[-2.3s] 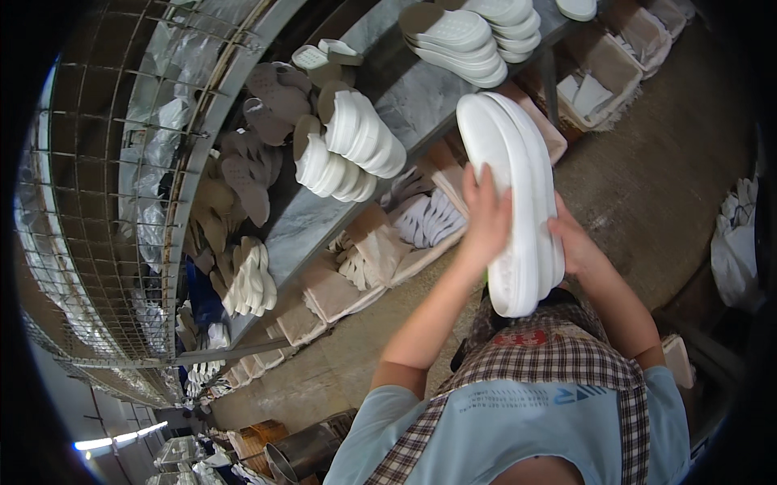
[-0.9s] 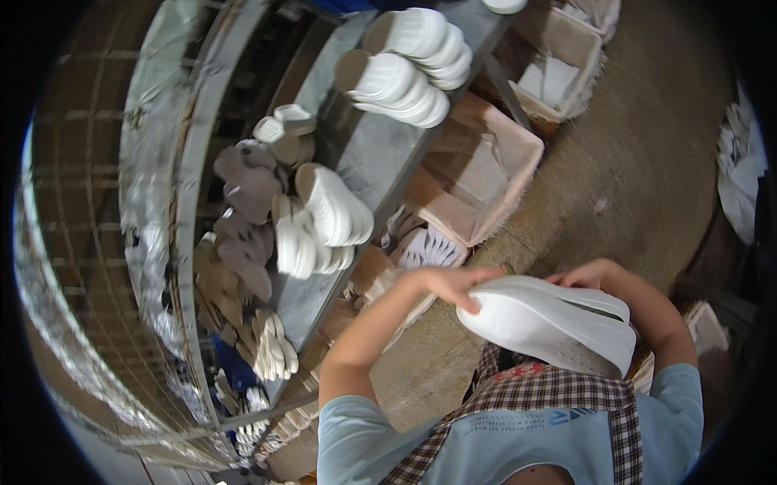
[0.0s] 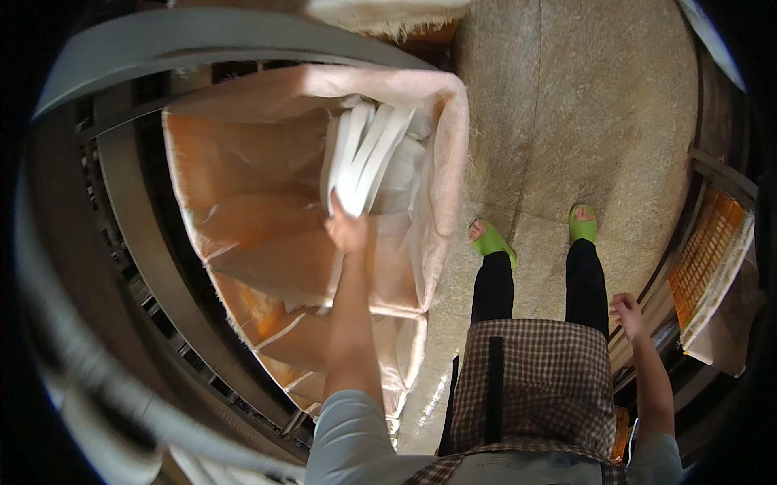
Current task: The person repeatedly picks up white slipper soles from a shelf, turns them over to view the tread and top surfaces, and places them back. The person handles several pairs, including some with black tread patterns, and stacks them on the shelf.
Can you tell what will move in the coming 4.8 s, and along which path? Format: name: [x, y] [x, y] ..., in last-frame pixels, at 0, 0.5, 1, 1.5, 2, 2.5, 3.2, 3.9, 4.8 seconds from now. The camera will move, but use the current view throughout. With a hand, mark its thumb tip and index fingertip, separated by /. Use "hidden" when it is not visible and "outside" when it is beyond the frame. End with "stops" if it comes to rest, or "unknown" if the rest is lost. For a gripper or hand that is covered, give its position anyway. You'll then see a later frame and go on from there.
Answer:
stack of white soles: [364, 155] [409, 155] [409, 155] [409, 155] [409, 155] [409, 155] [409, 155] [409, 155] hidden
stack of white soles with black tread patches: [133, 393] [133, 393] [133, 393] [133, 393] [133, 393] [133, 393] [112, 432] hidden hidden
left hand: [363, 215]/[334, 195] [425, 181]/[397, 172] [413, 269]/[390, 241] [130, 410]/[125, 398] [146, 363]/[148, 358] [165, 365]/[179, 360] [129, 393]/[130, 372] outside unknown
right hand: [617, 297]/[615, 301] [604, 297]/[602, 298] [609, 290]/[609, 291] [652, 279]/[653, 274] [598, 293]/[599, 284] [618, 298]/[618, 291] [579, 312]/[583, 293] unknown

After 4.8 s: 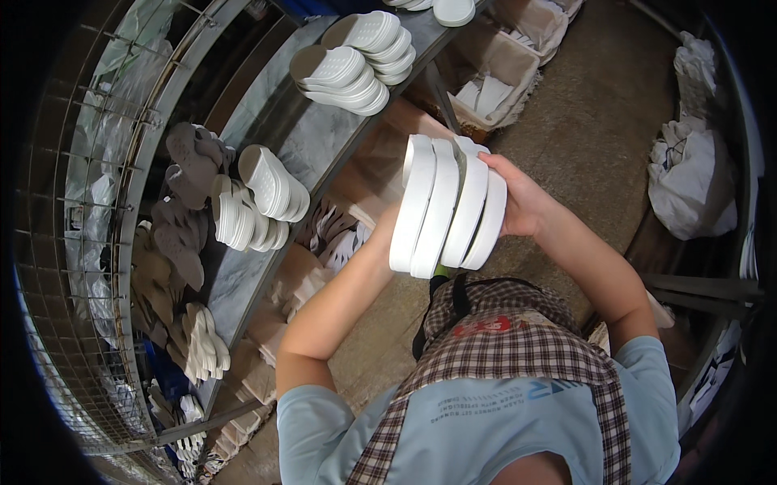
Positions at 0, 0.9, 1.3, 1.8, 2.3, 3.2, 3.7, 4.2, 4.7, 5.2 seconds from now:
stack of white soles with black tread patches: [447, 204] [439, 182] [423, 157] [432, 158] [443, 187] [449, 203] [435, 184] [436, 181] [375, 200] [420, 174]
left hand: [444, 182]/[469, 182] [418, 182]/[427, 167] [429, 196]/[428, 168] [428, 209]/[412, 166] [404, 194]/[411, 168] [413, 189]/[437, 174] [395, 180]/[427, 174] [404, 174]/[423, 164] [375, 198]/[409, 176] [377, 181]/[415, 157]
right hand: [484, 150]/[454, 177] [469, 192]/[471, 160] [472, 240]/[481, 157] [476, 242]/[487, 156] [478, 233]/[486, 163] [476, 193]/[474, 134] [508, 186]/[478, 150] [498, 206]/[477, 154] [567, 168]/[494, 137] [484, 207]/[471, 152]

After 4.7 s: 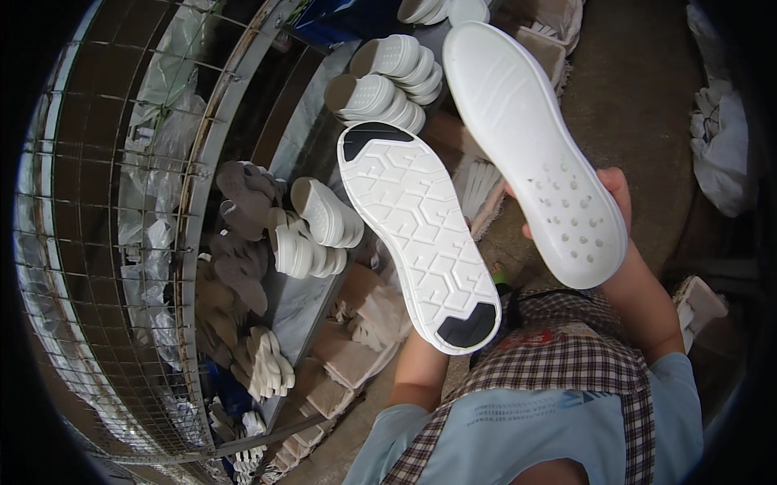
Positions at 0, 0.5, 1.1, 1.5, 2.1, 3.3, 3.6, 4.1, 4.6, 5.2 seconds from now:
stack of white soles with black tread patches: [419, 236] [452, 214] [417, 225] [426, 221] [414, 211] [431, 218] [434, 216] [446, 209] [439, 207] [411, 217]
left hand: [422, 227]/[453, 202] [422, 211]/[456, 183] [407, 208]/[435, 173] [415, 214]/[444, 181] [417, 190]/[442, 161] [415, 201]/[443, 167] [421, 198]/[449, 162] [412, 202]/[447, 165] [412, 202]/[445, 167] [382, 211]/[424, 163]
right hand: [594, 181]/[523, 159] [522, 228]/[507, 172] [567, 173]/[515, 179] [541, 179]/[509, 165] [515, 120]/[474, 135] [486, 163]/[460, 142] [453, 200]/[441, 171] [469, 217]/[466, 156] [509, 187]/[486, 147] [557, 163]/[515, 163]

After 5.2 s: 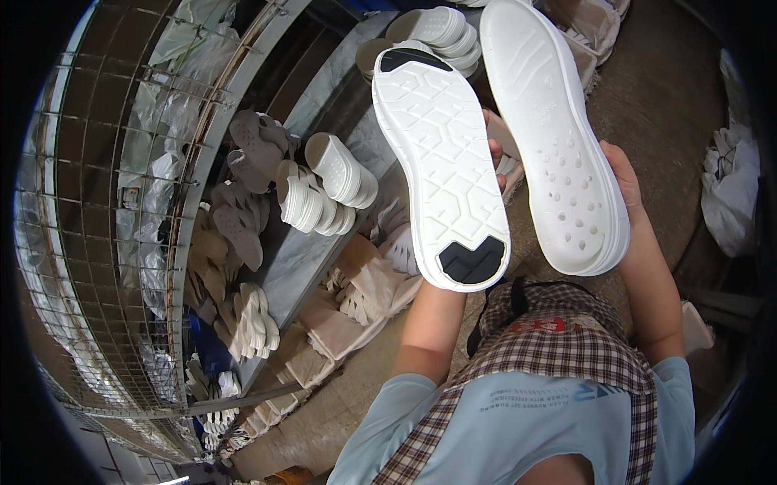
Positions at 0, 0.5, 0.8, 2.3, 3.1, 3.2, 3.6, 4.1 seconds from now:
stack of white soles with black tread patches: [443, 167] [444, 163] [511, 152] [455, 172] [428, 180] stops
left hand: [415, 156]/[463, 118] [418, 153]/[459, 118] [454, 154]/[477, 132] [429, 158]/[475, 123] [399, 168]/[460, 122] [399, 166]/[446, 120] [399, 166]/[453, 119] [401, 170]/[449, 127]
right hand: [591, 141]/[550, 135] [589, 142]/[549, 136] [557, 164]/[541, 122] [552, 115]/[515, 106] [606, 110]/[539, 112] [603, 113]/[539, 112] stops

